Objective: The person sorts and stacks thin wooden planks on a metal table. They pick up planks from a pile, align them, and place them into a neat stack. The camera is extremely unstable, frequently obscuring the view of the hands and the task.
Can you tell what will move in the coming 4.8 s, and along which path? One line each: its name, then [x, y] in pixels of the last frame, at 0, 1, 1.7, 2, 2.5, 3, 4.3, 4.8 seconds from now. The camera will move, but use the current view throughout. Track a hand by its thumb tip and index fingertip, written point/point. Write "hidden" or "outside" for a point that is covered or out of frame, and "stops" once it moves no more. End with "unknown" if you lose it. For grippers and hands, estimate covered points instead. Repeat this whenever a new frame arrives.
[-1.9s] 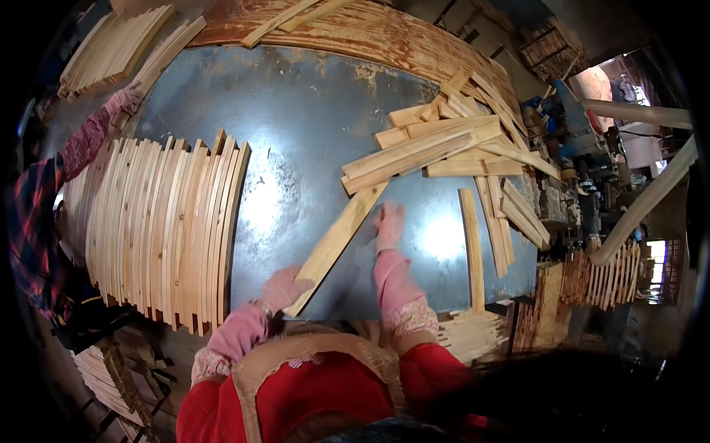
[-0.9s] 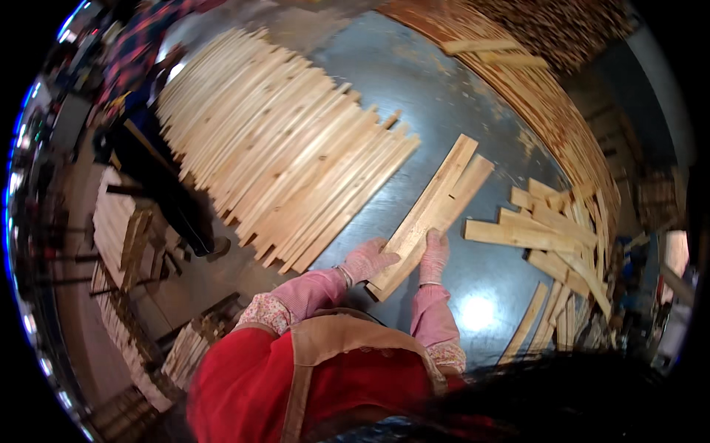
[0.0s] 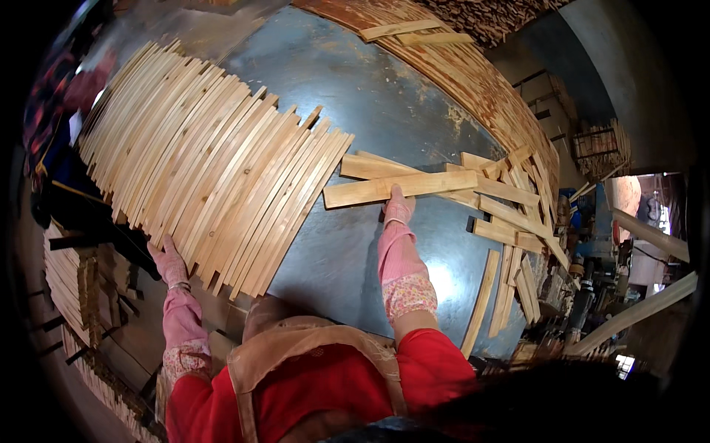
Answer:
row of stacked wooden planks: [261, 194] [305, 210] [354, 126] [340, 217] [318, 236] [281, 196] [273, 186] [273, 186]
thin wooden plank: [399, 188] [363, 185] [501, 166] [459, 255] [371, 257] [324, 222] hidden hidden
thin wooden plank: hidden hidden hidden hidden hidden hidden [267, 131] [260, 146]
left hand: [165, 237]/[147, 245] [252, 213]/[243, 201] [271, 150]/[252, 97] [265, 212]/[243, 156] [250, 268]/[252, 253] [213, 215]/[213, 203] [252, 210]/[239, 194] [256, 206]/[228, 187]
right hand: [397, 184]/[397, 188] [355, 191]/[358, 181] [415, 179]/[432, 149] [396, 215]/[407, 192] [367, 276]/[370, 267] [323, 242]/[326, 232] [261, 104]/[278, 83] [290, 104]/[294, 89]

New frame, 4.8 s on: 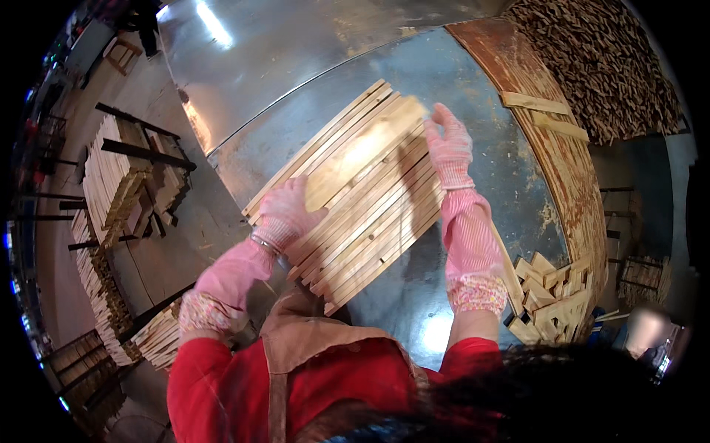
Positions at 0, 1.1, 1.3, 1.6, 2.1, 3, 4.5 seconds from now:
row of stacked wooden planks: [355, 199] [353, 198] [337, 178] [325, 155] [321, 165] stops
thin wooden plank: [361, 153] [341, 154] [337, 158] [330, 157] [308, 170] stops
thin wooden plank: [480, 383] [480, 383] [480, 383] [480, 383] [470, 373] [357, 203] hidden
thin wooden plank: hidden hidden hidden [550, 287] [550, 287] [479, 194] [423, 233]
thin wooden plank: [496, 257] [496, 257] [496, 257] [496, 257] [496, 257] [496, 257] [430, 225]
left hand: [324, 213]/[303, 176] [303, 220]/[296, 184] [293, 222]/[290, 189] [272, 220]/[278, 188] [411, 316]/[424, 295] [292, 245]/[296, 216] [336, 308]/[342, 263]
right hand: [416, 125]/[427, 110] [384, 257]/[397, 245] [324, 247]/[337, 236] [381, 268]/[398, 244] [459, 379]/[469, 380] [469, 213]/[486, 202] [399, 276]/[413, 257]

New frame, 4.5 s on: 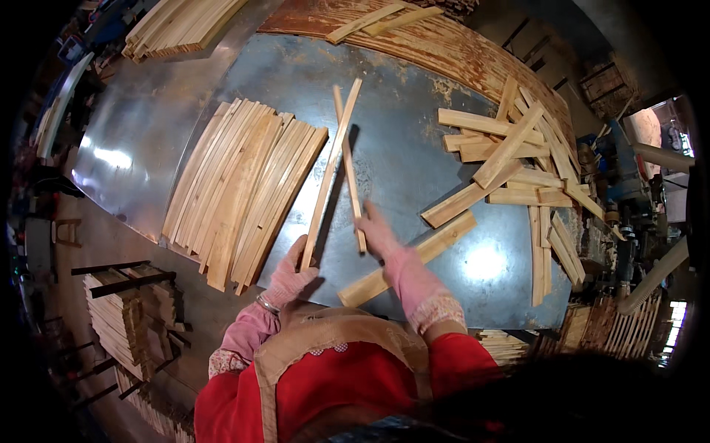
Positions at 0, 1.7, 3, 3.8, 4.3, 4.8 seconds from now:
thin wooden plank: [331, 172] [307, 194] hidden hidden hidden hidden
thin wooden plank: [349, 168] [315, 199] hidden hidden hidden hidden
thin wooden plank: hidden hidden [350, 190] [360, 182] [358, 183] [337, 174]
small bunch of wooden planks: [508, 144] [508, 144] [481, 102] [457, 107] [442, 112] [392, 168]
left hand: [316, 271]/[302, 237] [297, 277]/[287, 248] [343, 243]/[336, 241] [348, 233]/[342, 231] [346, 238]/[340, 234] [326, 219]/[336, 213]
right hand: [353, 219]/[358, 200] [373, 205]/[382, 194] [468, 118]/[485, 108] [450, 105]/[464, 118] [446, 107]/[446, 114] [389, 190]/[404, 182]

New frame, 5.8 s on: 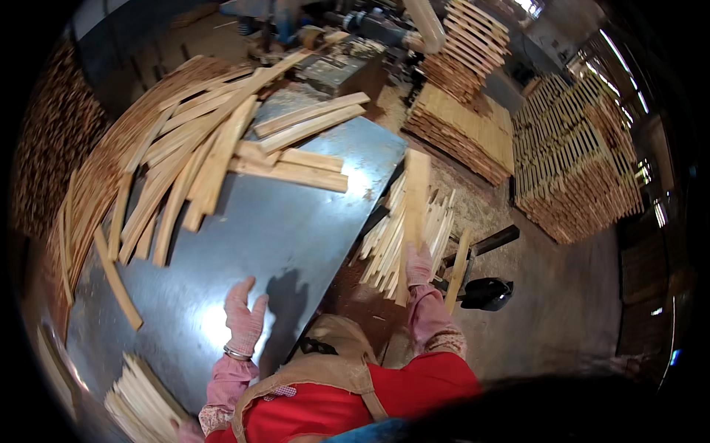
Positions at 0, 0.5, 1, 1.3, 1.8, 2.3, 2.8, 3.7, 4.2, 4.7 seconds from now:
thin wooden plank: [314, 127] [314, 127] [314, 127] [299, 127] [221, 180] [265, 160] [158, 336] [142, 384] [144, 371] [145, 381]
thin wooden plank: [311, 112] [311, 112] [311, 112] [311, 112] [308, 119] [235, 203] [163, 327] [143, 378] [144, 364] [146, 374]
thin wooden plank: hidden hidden hidden hidden hidden hidden hidden hidden [129, 209] [111, 256]
left hand: [265, 301]/[253, 284] [311, 295]/[301, 285] [288, 274]/[277, 267] [264, 217]/[244, 196] [248, 239]/[219, 225] [274, 222]/[255, 205] [197, 357]/[194, 354] [168, 397]/[177, 383] [166, 382]/[175, 365] [164, 392]/[175, 370]
right hand: [404, 244]/[410, 243] [379, 227]/[380, 232] [324, 140]/[325, 146] [292, 142]/[293, 145] [306, 130]/[300, 118] [254, 137]/[250, 141] [198, 274]/[196, 267] [161, 310]/[154, 291] [145, 333]/[149, 327] [115, 279]/[112, 272]

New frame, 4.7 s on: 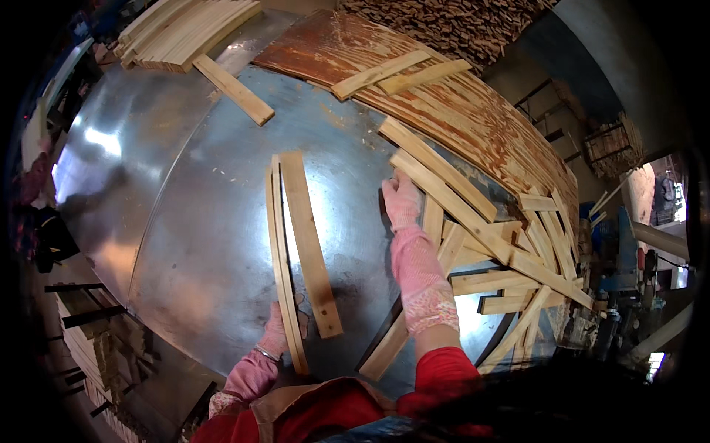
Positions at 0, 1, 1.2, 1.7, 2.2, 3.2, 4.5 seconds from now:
thin wooden plank: [277, 266] [250, 287] hidden hidden hidden hidden hidden
thin wooden plank: [286, 264] [244, 307] hidden hidden hidden hidden hidden
knotted wooden plank: [308, 244] [243, 321] hidden hidden hidden hidden hidden
thin wooden plank: [449, 205] [296, 269] [269, 310] hidden hidden hidden hidden
thin wooden plank: [413, 310] [413, 310] [306, 292] [229, 290] hidden hidden hidden
narrow stack of wooden planks: hidden hidden [273, 288] [237, 271] [252, 255] [263, 270] [254, 274]
thin wooden plank: [433, 219] [433, 219] [433, 219] [433, 219] [308, 253] [279, 275] hidden
thin wooden plank: [439, 166] [439, 166] [439, 166] [439, 166] [439, 166] [439, 166] [206, 264]
thin wooden plank: hidden outside outside outside outside outside [277, 319]
left hand: [273, 299]/[305, 299] [236, 308]/[274, 309] [250, 319]/[280, 318] [247, 346]/[214, 317] [252, 335]/[223, 302] [266, 332]/[228, 297] [192, 305]/[192, 290]
right hand: [397, 181]/[405, 174] [298, 305]/[308, 282] [304, 337]/[316, 311] [259, 329]/[266, 324] [300, 257]/[325, 230] [280, 272]/[293, 271] [284, 317]/[305, 290]

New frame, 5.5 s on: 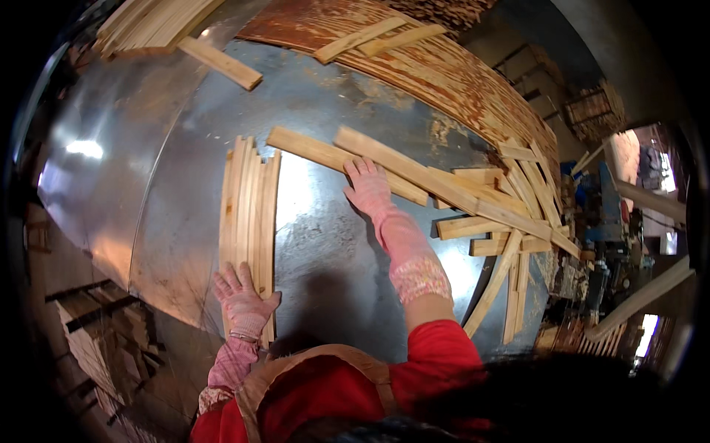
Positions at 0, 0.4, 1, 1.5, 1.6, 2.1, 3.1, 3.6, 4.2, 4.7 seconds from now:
narrow stack of wooden planks: [248, 233] [248, 233] [248, 233] [248, 233] [248, 233] [248, 233] [255, 248] [257, 241] stops
thin wooden plank: [346, 164] [280, 233] [273, 240] hidden hidden hidden hidden hidden hidden hidden
thin wooden plank: [408, 169] [408, 169] [305, 246] [281, 244] [281, 244] hidden hidden hidden hidden hidden
thin wooden plank: [494, 282] [494, 282] [494, 282] [496, 293] [492, 292] [408, 261] [233, 240] [230, 217] [230, 217] hidden
thin wooden plank: hidden hidden hidden hidden hidden [442, 195] [309, 267] [280, 251] [280, 251] hidden
thin wooden plank: hidden hidden hidden hidden hidden [457, 175] [322, 256] [296, 273] [323, 267] [232, 262]
thin wooden plank: hidden hidden hidden hidden hidden hidden hidden hidden [460, 221] [396, 196]
left hand: [278, 295]/[240, 263] [281, 296]/[239, 262] [272, 290]/[236, 259] [285, 278]/[265, 255] [341, 287]/[332, 264] [390, 303]/[386, 293] [230, 290]/[213, 272] [238, 287]/[211, 270] [302, 319]/[302, 302] [238, 284]/[217, 270]
right hand: [342, 188]/[349, 163] [291, 232]/[298, 225] [298, 277]/[302, 268] [472, 298]/[484, 295] [460, 296]/[467, 292] [463, 204]/[479, 182] [323, 295]/[341, 260] [297, 303]/[285, 294] [352, 309]/[344, 292] [422, 208]/[425, 182]

